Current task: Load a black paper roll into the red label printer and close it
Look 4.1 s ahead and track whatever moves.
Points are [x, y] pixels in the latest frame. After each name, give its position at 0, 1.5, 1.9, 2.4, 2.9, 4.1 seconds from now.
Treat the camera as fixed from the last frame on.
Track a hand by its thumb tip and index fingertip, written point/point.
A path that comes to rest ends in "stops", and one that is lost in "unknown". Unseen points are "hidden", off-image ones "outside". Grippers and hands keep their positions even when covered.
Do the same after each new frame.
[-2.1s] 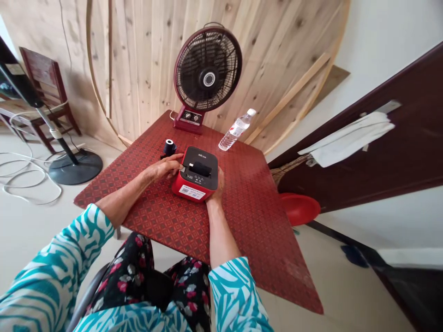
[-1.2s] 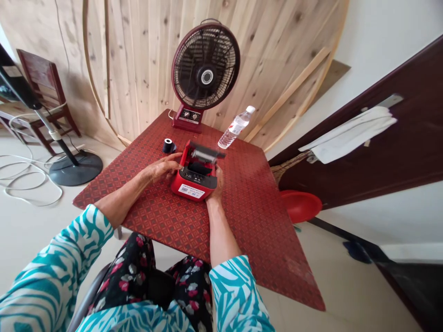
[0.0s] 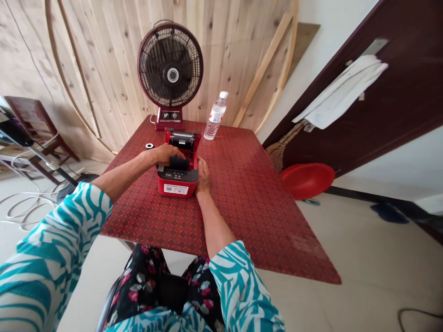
black paper roll: [150, 148] [150, 148] [148, 147] [177, 153] [177, 162] [176, 164]
black paper roll: [178, 162] [145, 162] stops
left hand: [176, 165]/[184, 165] [144, 151]/[143, 146] [152, 151]/[150, 145] [174, 160]/[175, 146] [170, 162]/[180, 165] [167, 172]/[172, 169]
right hand: [200, 161]/[195, 157] [200, 161]/[196, 158] [200, 161]/[195, 158] [199, 159]/[194, 156] [197, 158]/[192, 154] [207, 137]/[192, 141]

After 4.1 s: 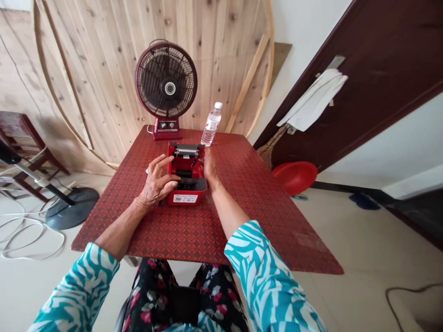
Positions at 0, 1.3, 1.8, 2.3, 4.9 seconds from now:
black paper roll: [184, 174] hidden hidden hidden [152, 156]
left hand: [177, 183]/[179, 179] [167, 179]/[167, 162] [171, 179]/[168, 164] [171, 181]/[169, 166] [155, 155]/[148, 146]

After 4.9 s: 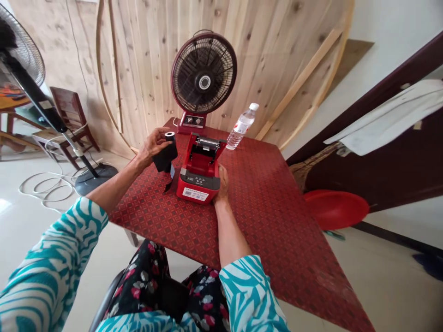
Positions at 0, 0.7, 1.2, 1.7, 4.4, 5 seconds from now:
black paper roll: [167, 163] [167, 163] [167, 163] [162, 154] hidden hidden
left hand: [174, 144]/[169, 134] [171, 154]/[168, 145] [163, 155]/[164, 145] [166, 157]/[166, 151] [187, 191]/[192, 159] [192, 196]/[192, 165]

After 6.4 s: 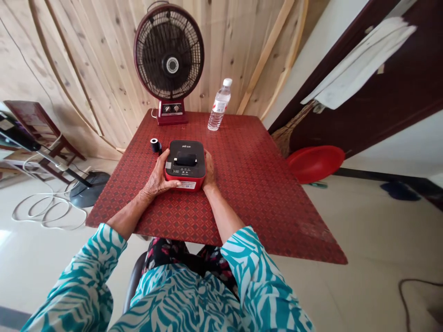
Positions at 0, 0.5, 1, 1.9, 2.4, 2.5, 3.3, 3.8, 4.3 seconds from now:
left hand: [180, 185]/[170, 149] [182, 185]/[172, 150] [184, 185]/[172, 150] [168, 162]/[170, 147] [169, 162]/[172, 148] [169, 162]/[172, 148] [169, 162]/[169, 149] [168, 162]/[172, 149] [191, 149]/[188, 145]

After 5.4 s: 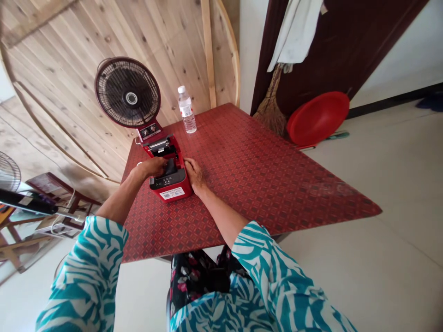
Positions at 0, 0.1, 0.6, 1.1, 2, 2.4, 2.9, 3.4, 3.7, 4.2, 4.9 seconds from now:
black paper roll: [140, 166] [140, 166] [140, 166] [140, 166] [141, 168] [135, 164] [154, 170] [170, 174] stops
black paper roll: [169, 167] [168, 167] [147, 160] [130, 184] [134, 185] stops
left hand: [165, 163]/[168, 162] [164, 171]/[168, 168] [145, 168]/[145, 157] [136, 186]/[130, 179] [143, 171]/[139, 168] [135, 165]/[136, 155] [167, 171]/[176, 170] [152, 170]/[164, 175] [158, 189]/[169, 181] [165, 195]/[167, 183] [173, 196]/[162, 173]
right hand: [185, 162]/[181, 160] [185, 162]/[181, 160] [185, 162]/[181, 161] [187, 163]/[183, 161] [187, 163]/[183, 161] [187, 163]/[183, 160] [186, 163]/[182, 161] [187, 163]/[182, 161] [188, 162]/[186, 160] [182, 139]/[174, 149] [187, 159]/[179, 164]

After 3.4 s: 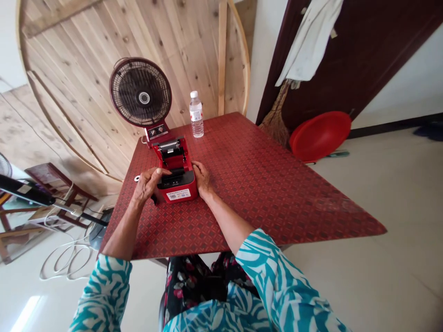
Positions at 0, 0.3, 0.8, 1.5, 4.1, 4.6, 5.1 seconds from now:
red label printer: [176, 176] [180, 176] [178, 179] [179, 180] [187, 179] [185, 179] [182, 180]
left hand: [161, 169]/[171, 175] [166, 188]/[175, 182] [171, 195]/[174, 183] [178, 197]/[168, 173] [166, 183]/[165, 174] [161, 175]/[163, 172] [177, 178]/[181, 174]
right hand: [194, 165]/[189, 163] [195, 164]/[192, 162] [193, 141]/[182, 151] [195, 161]/[186, 166] [197, 165]/[195, 163] unknown

